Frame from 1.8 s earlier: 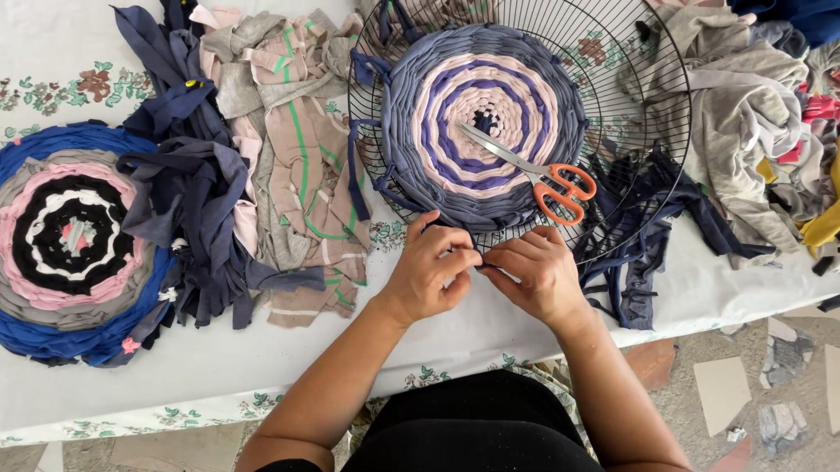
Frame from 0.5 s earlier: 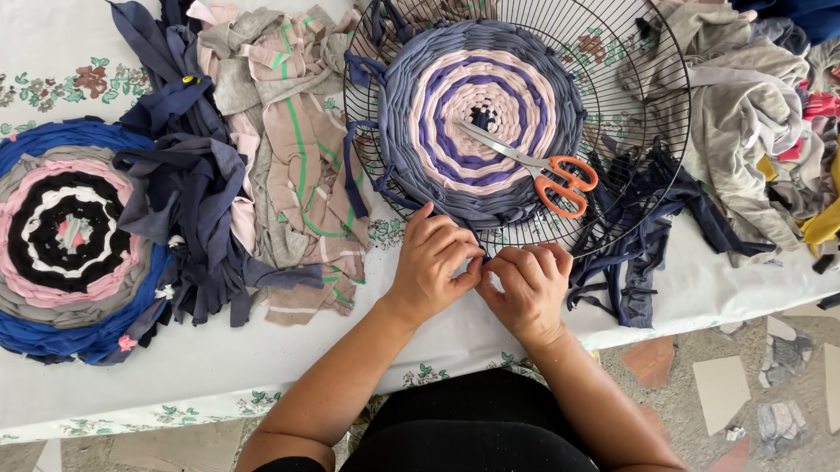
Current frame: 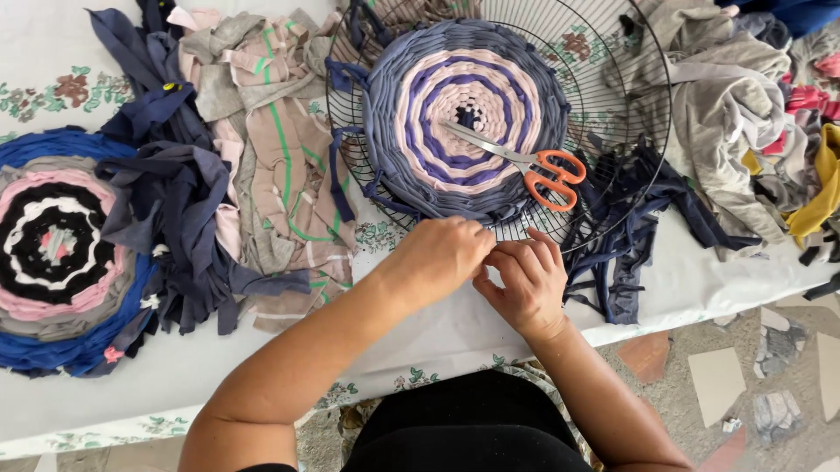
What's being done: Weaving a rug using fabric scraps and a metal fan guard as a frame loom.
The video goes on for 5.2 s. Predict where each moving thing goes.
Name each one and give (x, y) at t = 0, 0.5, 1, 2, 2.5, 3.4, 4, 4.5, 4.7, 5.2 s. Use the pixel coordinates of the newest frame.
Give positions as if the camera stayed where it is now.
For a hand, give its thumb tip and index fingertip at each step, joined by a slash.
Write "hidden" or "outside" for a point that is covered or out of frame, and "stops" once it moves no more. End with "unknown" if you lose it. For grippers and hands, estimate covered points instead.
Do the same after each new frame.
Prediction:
navy fabric strip: (491, 249) (501, 249) hidden hidden hidden (507, 253) stops
left hand: (476, 257)/(477, 250) (496, 248)/(493, 240) (512, 249)/(511, 237) (516, 255)/(510, 245) (509, 244)/(504, 240) (499, 251)/(491, 246) (502, 248)/(500, 237) (500, 246)/(494, 243) stops
right hand: (480, 268)/(491, 260) (502, 259)/(508, 259) (518, 257)/(525, 257) (523, 254)/(529, 258) (526, 261)/(527, 264) (505, 263)/(514, 253) (520, 267)/(522, 258) (515, 266)/(519, 260) (522, 275)/(522, 265) (518, 270)/(519, 262)

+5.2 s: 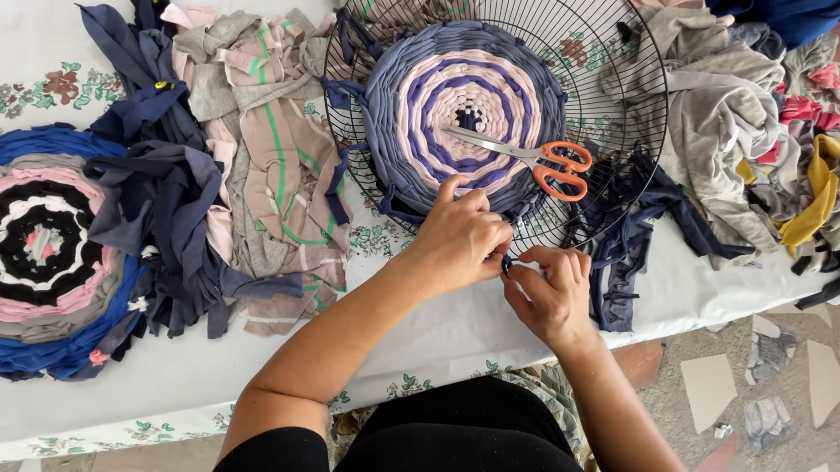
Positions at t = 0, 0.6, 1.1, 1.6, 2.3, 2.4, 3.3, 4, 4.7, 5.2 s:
navy fabric strip: (507, 265) (502, 260) (497, 253) (502, 252) (484, 207) (483, 202) (488, 232) (504, 222) (489, 250) (497, 226)
left hand: (498, 258)/(492, 251) (494, 239)/(510, 235) (479, 238)/(492, 243) (477, 233)/(485, 239) (466, 201)/(474, 189) (463, 196)/(470, 180) (473, 230)/(478, 227) (496, 225)/(496, 211) (479, 211)/(485, 208) (482, 232)/(485, 224)
right hand: (514, 276)/(515, 269) (533, 265)/(537, 259) (501, 266)/(509, 261) (494, 266)/(526, 240) (534, 247)/(547, 239) (541, 226)/(555, 214) (502, 240)/(506, 238) (517, 214)/(535, 235) (514, 223)/(516, 230) (524, 231)/(516, 223)

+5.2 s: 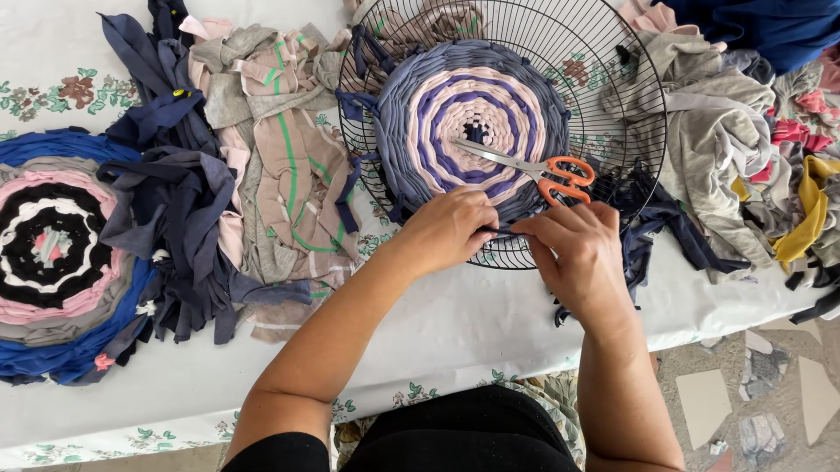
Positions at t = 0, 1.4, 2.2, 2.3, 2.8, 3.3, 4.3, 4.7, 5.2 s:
navy fabric strip: (500, 232) (505, 206) (501, 203) (502, 204) (501, 196) (493, 195) (484, 202) (494, 200) (492, 198)
left hand: (485, 238)/(487, 231) (491, 220)/(493, 192) (487, 208)/(482, 196) (487, 210)/(483, 198) (487, 201)/(480, 190) (488, 195)/(473, 187) (476, 197)/(494, 190) (479, 210)/(483, 206) (475, 207)/(473, 205)
right hand: (526, 237)/(519, 229) (502, 215)/(504, 201) (500, 210)/(503, 210) (498, 211)/(501, 209) (495, 214)/(503, 209) (487, 226)/(493, 214) (489, 221)/(492, 206) (511, 205)/(515, 199) (568, 195)/(582, 164)

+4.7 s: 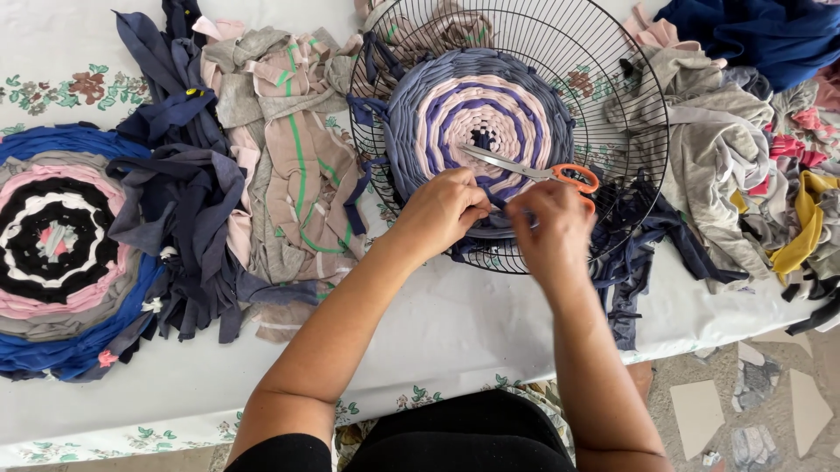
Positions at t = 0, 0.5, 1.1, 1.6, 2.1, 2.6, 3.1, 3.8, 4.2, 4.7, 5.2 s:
orange-handled scissors: (538, 174) (539, 175) (599, 238) (539, 241) (521, 232) (522, 237) (580, 274) (531, 281) (525, 279) (519, 275) (516, 270)
navy fabric strip: (496, 205) (494, 202) (497, 201) (494, 205) (492, 208) (491, 208) (476, 185) (475, 184) (479, 181) (483, 179) (488, 177)
left hand: (481, 214)/(485, 210) (477, 211)/(475, 209) (489, 203)/(482, 200) (491, 206)/(485, 200) (492, 205)/(482, 201) (492, 204)/(483, 200) (475, 173)/(486, 166) (472, 170)/(490, 161) (476, 187)/(494, 157) (471, 191)/(496, 159) (478, 197)/(503, 152)
right hand: (513, 209)/(516, 204) (567, 201)/(582, 171) (602, 277)/(635, 246) (535, 281)/(578, 247) (521, 274)/(559, 238) (523, 273)/(559, 242) (570, 306)/(582, 283) (542, 313)/(549, 329) (536, 317)/(535, 328) (523, 310)/(527, 322) (520, 308)/(512, 312)

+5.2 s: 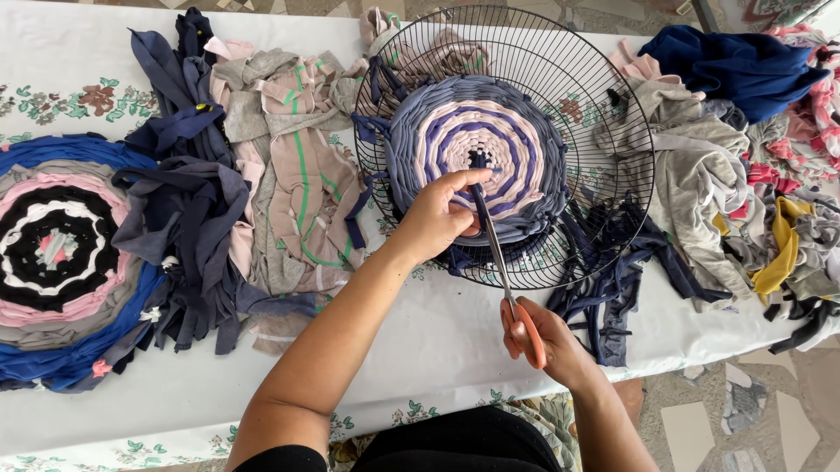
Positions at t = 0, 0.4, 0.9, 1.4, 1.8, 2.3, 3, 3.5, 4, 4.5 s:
navy fabric strip: (478, 198) (482, 192) (484, 180) (477, 187) (478, 160) (485, 186) (476, 188) (483, 175) (482, 176) (488, 185)
left hand: (469, 216)/(492, 175) (471, 215)/(492, 173) (478, 192)/(480, 155) (468, 171)/(479, 189) (469, 177)/(479, 173) (479, 183)/(482, 183) (478, 181)/(487, 169) (477, 184)/(481, 159) (478, 185)/(485, 160) (483, 191)/(490, 163)
right hand: (510, 323)/(502, 327) (511, 319)/(496, 321) (508, 321)/(496, 320) (497, 326)/(493, 325) stops

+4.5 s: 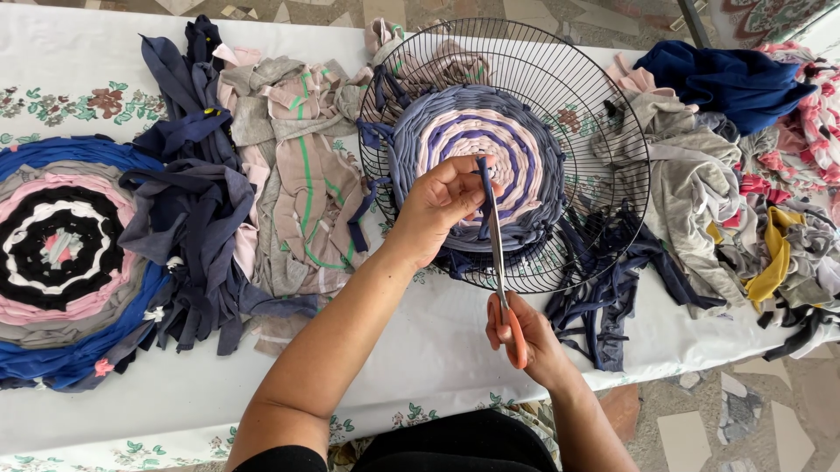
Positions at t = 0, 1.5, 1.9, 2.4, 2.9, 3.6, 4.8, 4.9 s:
orange-handled scissors: (500, 282) (509, 269) (611, 216) (630, 252) (596, 255) stops
navy fabric strip: (487, 187) (497, 206) (478, 202) (475, 206) (489, 211) (507, 229) (480, 231) (481, 240)
left hand: (482, 193)/(488, 167) (496, 226)/(512, 216) (476, 191)/(485, 191) (474, 192)/(484, 192) (486, 204)/(495, 200) (505, 250)/(504, 206) (475, 202)/(483, 200) (478, 204)/(482, 202)
right hand: (494, 328)/(496, 326) (505, 309)/(497, 305) (598, 254)/(599, 253) (623, 274)/(637, 278) (621, 249)/(628, 251) (518, 220)/(511, 217) (493, 250)/(504, 230) (488, 262)/(501, 240)

